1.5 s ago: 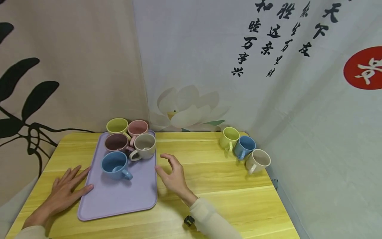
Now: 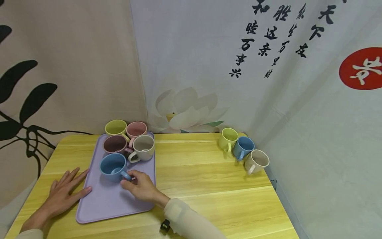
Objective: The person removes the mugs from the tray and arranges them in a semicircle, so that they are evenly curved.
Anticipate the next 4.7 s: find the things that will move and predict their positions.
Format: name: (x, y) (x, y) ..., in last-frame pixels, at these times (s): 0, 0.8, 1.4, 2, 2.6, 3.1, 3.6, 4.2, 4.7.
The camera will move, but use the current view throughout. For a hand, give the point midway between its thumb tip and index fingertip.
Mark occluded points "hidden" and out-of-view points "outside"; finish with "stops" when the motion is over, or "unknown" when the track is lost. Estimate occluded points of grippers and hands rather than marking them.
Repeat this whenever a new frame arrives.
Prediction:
blue mug: (114, 167) (116, 169) (130, 170) (153, 169) (176, 161) (194, 148) (204, 139) (209, 137) (210, 136)
right hand: (119, 180) (124, 181) (140, 184) (163, 182) (183, 174) (197, 161) (204, 151) (207, 147) (208, 145)

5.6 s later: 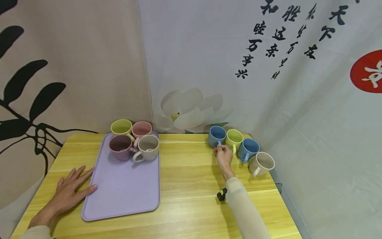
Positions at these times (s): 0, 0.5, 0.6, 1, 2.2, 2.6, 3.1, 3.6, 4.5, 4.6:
right hand: (214, 145) (214, 145) (214, 146) (213, 147) (199, 150) (182, 153) (163, 156) (145, 162) (130, 163) (130, 163)

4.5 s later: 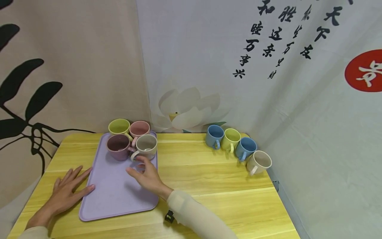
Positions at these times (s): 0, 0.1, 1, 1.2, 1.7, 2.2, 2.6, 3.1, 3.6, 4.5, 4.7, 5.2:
beige mug: (146, 146) (146, 146) (146, 147) (146, 147) (147, 149) (149, 150) (153, 151) (167, 148) (179, 143) (193, 138) (195, 138) (197, 137)
right hand: (128, 163) (128, 162) (130, 161) (134, 162) (143, 162) (148, 164) (154, 165) (169, 162) (180, 156) (193, 149) (194, 148) (196, 147)

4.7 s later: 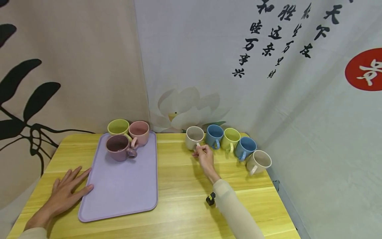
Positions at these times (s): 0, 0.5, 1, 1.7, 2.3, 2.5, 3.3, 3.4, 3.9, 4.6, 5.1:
right hand: (194, 148) (195, 147) (196, 145) (198, 144) (200, 146) (200, 146) (191, 148) (186, 149) (161, 151) (140, 153) (134, 152)

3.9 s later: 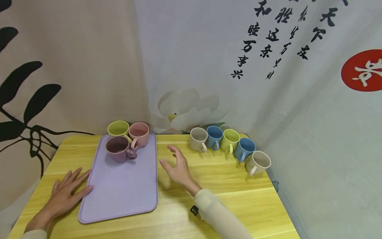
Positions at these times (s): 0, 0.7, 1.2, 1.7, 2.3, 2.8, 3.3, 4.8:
dark purple mug: (118, 149) (118, 149) (118, 149) (118, 149) (118, 150) (122, 155) (133, 156) (178, 149)
right hand: (161, 152) (140, 154) (133, 153) (128, 155) (125, 160) (130, 165) (141, 166) (183, 158)

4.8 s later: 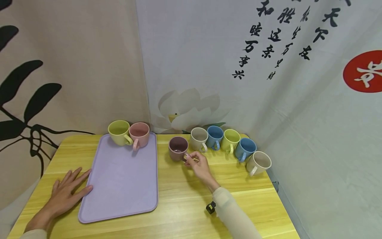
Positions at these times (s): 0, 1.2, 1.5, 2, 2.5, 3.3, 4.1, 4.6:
dark purple mug: (178, 149) (186, 148) stops
right hand: (184, 158) (190, 157) (191, 156) (196, 153) (187, 149) (148, 151) (137, 144) (131, 146)

